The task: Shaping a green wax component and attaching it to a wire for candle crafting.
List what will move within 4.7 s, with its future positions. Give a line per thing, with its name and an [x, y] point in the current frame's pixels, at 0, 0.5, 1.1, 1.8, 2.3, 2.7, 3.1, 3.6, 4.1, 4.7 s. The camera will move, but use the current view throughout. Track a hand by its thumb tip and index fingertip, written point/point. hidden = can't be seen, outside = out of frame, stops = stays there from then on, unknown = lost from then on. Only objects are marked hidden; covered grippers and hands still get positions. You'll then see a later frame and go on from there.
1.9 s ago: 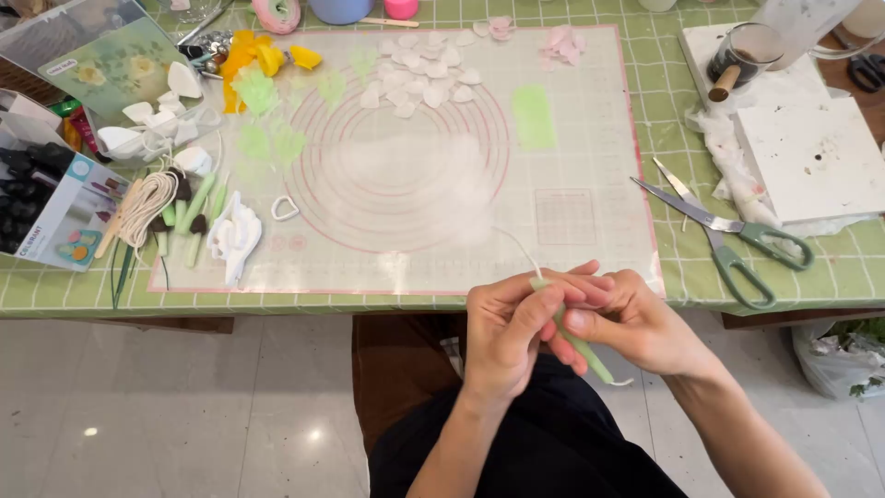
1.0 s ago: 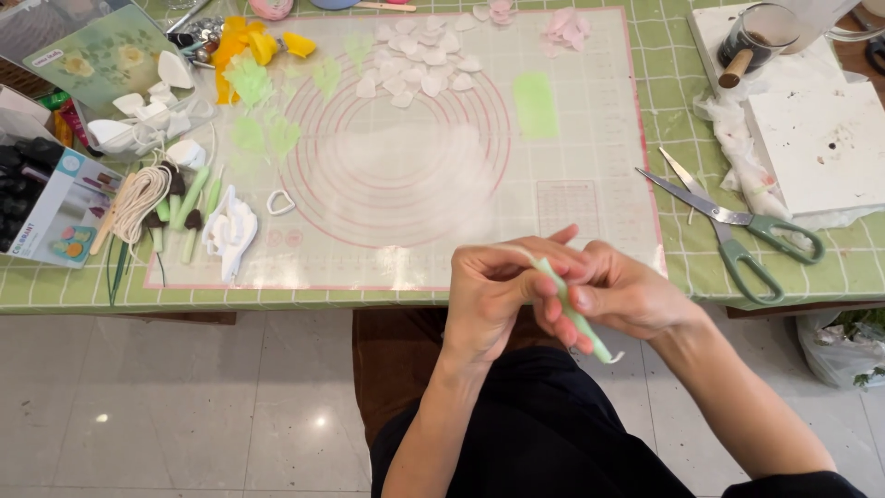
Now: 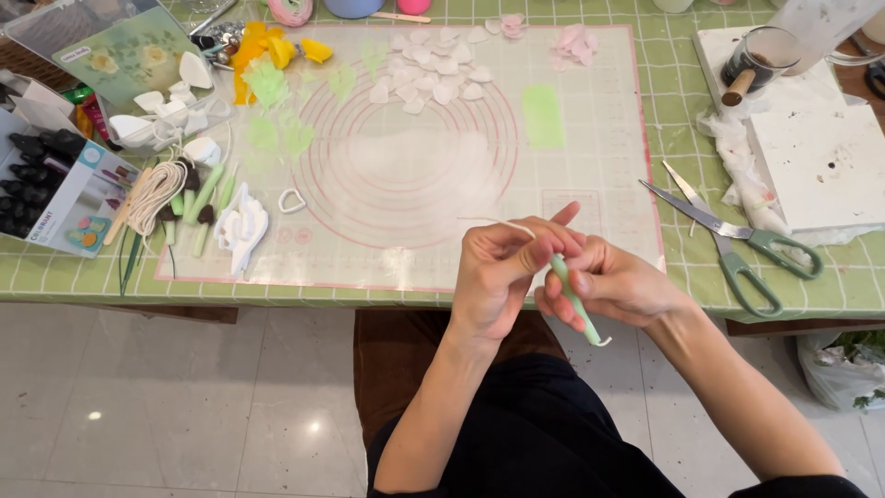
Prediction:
green wax stem with white wick: [575, 299] [561, 247] [557, 256] [559, 284] [530, 242] [535, 230] [540, 234] [539, 243] [548, 252] [558, 268]
left hand: [548, 244]/[556, 253] [547, 214]/[562, 214] [526, 226]/[547, 219] [526, 260]/[555, 261] [508, 203]/[518, 204] [526, 200]/[523, 205] [509, 207]/[529, 197] [532, 207]/[545, 215] [533, 216]/[550, 224] [545, 236]/[548, 230]
right hand: [578, 275]/[558, 299] [561, 239]/[533, 244] [565, 230]/[569, 273] [564, 260]/[588, 300] [553, 254]/[539, 283] [541, 240]/[527, 250] [553, 235]/[550, 264] [548, 215]/[521, 238] [568, 226]/[535, 258] [565, 239]/[571, 286]

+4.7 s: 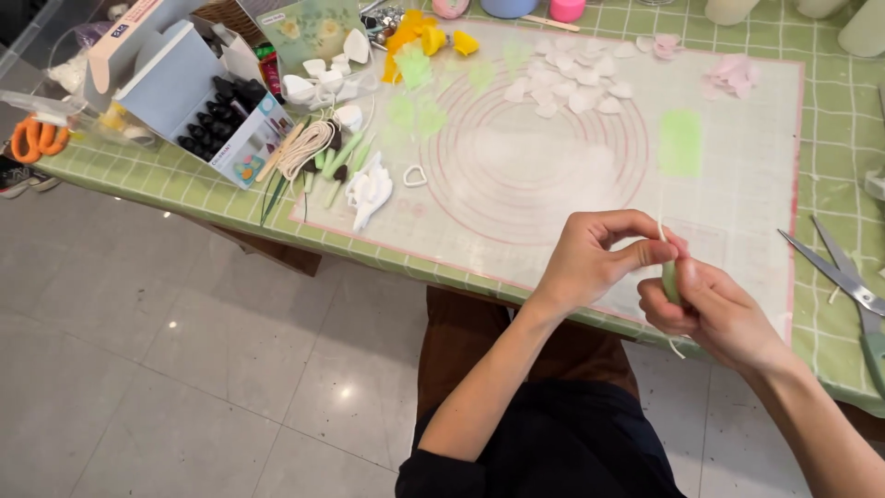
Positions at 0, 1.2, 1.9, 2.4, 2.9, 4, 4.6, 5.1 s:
green wax stem with white wick: [671, 286] [673, 269] [684, 258] [702, 236] [694, 233] [691, 259] [682, 263] [676, 262]
left hand: [668, 250]/[673, 245] [682, 242]/[680, 254] [682, 200]/[698, 219] [719, 211]/[725, 212] [715, 200]/[707, 217] [704, 218]/[703, 235] [692, 226]/[694, 238] [685, 218]/[689, 242]
right hand: [685, 260]/[678, 309] [684, 275]/[659, 300] [684, 273]/[661, 290] [702, 289]/[682, 323] [689, 267]/[663, 266] [698, 276]/[658, 289] [688, 266]/[650, 271] [681, 261]/[646, 262]

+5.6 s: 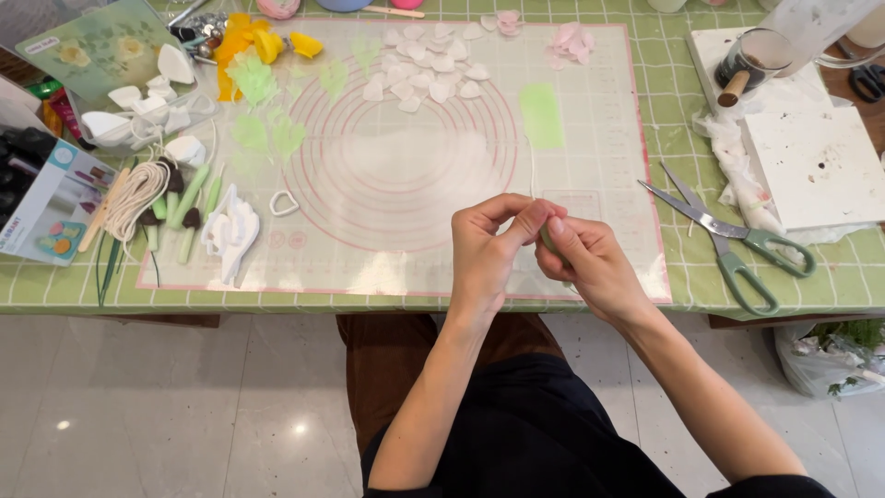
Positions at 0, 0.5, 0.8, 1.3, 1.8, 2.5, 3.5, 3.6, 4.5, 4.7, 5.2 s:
green wax stem with white wick: [549, 242] [546, 250] [550, 241] [509, 232] [502, 227] [511, 205] [497, 188] [497, 194] hidden hidden hidden
left hand: [544, 203]/[552, 214] [533, 198]/[542, 215] [543, 216]/[547, 216] [490, 200]/[501, 204] [482, 192]/[491, 196] [520, 188]/[530, 200] [496, 166]/[519, 179] [495, 173]/[520, 185] [546, 293]/[567, 237] [537, 274]/[530, 214] [533, 224]/[521, 173]
right hand: [556, 223]/[538, 250] [557, 245]/[523, 239] [555, 250]/[535, 247] [537, 273]/[512, 238] [537, 273]/[517, 268] [547, 248]/[539, 256] [521, 247]/[525, 257] [517, 252]/[529, 267] [590, 196]/[602, 158] [550, 185]/[575, 139] [540, 168]/[561, 120]

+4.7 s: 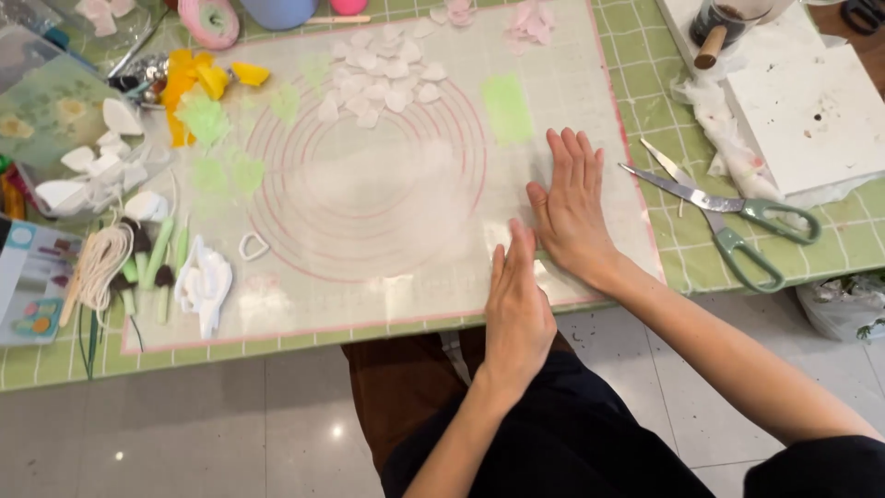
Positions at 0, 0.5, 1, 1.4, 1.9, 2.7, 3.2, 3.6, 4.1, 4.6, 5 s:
green wax stem with white wick: hidden hidden [568, 234] [568, 232] [571, 229] [576, 252] [568, 238] [576, 234] [585, 271] [572, 243] [567, 251]
left hand: [531, 283]/[512, 224] [518, 231]/[497, 182] [615, 158]/[585, 96] [623, 155]/[596, 95] [621, 152]/[587, 94] [633, 202]/[612, 141] [630, 174]/[620, 114] [639, 170]/[632, 105] [646, 255]/[615, 183] [622, 181]/[572, 124] [612, 193]/[563, 138]
right hand: [532, 186]/[550, 134] [519, 168]/[533, 117] [620, 229]/[614, 218] [644, 205]/[637, 193] [655, 196]/[656, 182] [654, 190]/[658, 179] [649, 191]/[653, 177] [652, 191]/[657, 176] [657, 189]/[662, 177] [649, 198]/[655, 185] [636, 205]/[641, 191]

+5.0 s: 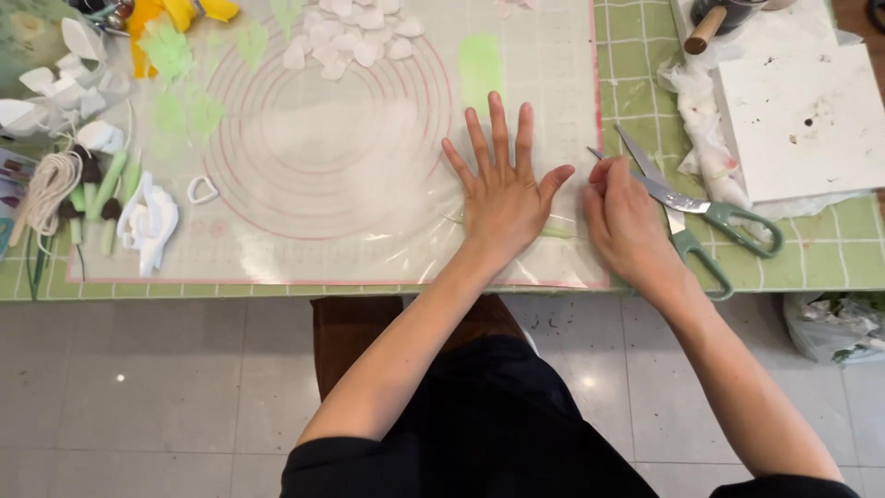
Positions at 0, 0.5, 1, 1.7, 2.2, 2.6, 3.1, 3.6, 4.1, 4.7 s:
green wax stem with white wick: [514, 227] [527, 255] [509, 214] [498, 230] [503, 207] [502, 200] [504, 210] [503, 181] [485, 198] [449, 215]
left hand: [570, 170]/[522, 104] [499, 263]/[502, 236] [466, 213]/[472, 212] [580, 203]/[555, 124] [581, 157]/[563, 84] [581, 149]/[563, 78] [448, 105]/[442, 74] [493, 201]/[492, 192] [465, 227]/[487, 228] [429, 230]/[461, 244]
right hand: [592, 187]/[600, 172] [605, 287]/[604, 258] [552, 230]/[556, 218] [609, 158]/[607, 145] [627, 139]/[605, 130] [634, 137]/[602, 127] [539, 228]/[535, 195] [559, 173]/[589, 113] [487, 198]/[463, 211] [469, 187]/[437, 205]

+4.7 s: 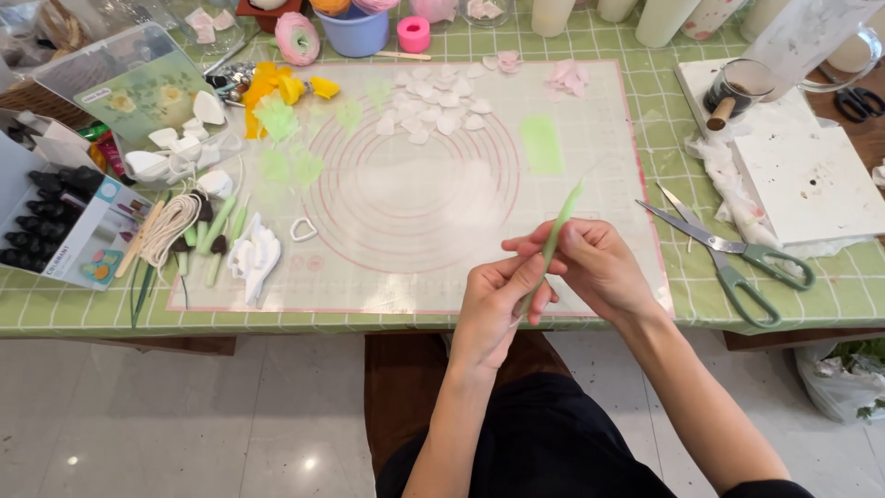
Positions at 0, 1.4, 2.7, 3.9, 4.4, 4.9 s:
green wax stem with white wick: [550, 246] [563, 245] [564, 238] [558, 233] [557, 233] [569, 254]
left hand: [538, 256]/[561, 270] [549, 242]/[569, 269] [545, 238]/[562, 264] [551, 238]/[570, 243] [551, 244]/[556, 271] [550, 249]/[558, 290]
right hand: [567, 225]/[536, 240] [580, 212]/[561, 212] [578, 218]/[559, 222] [568, 212]/[554, 210] [575, 207]/[553, 214] [592, 223]/[572, 216]

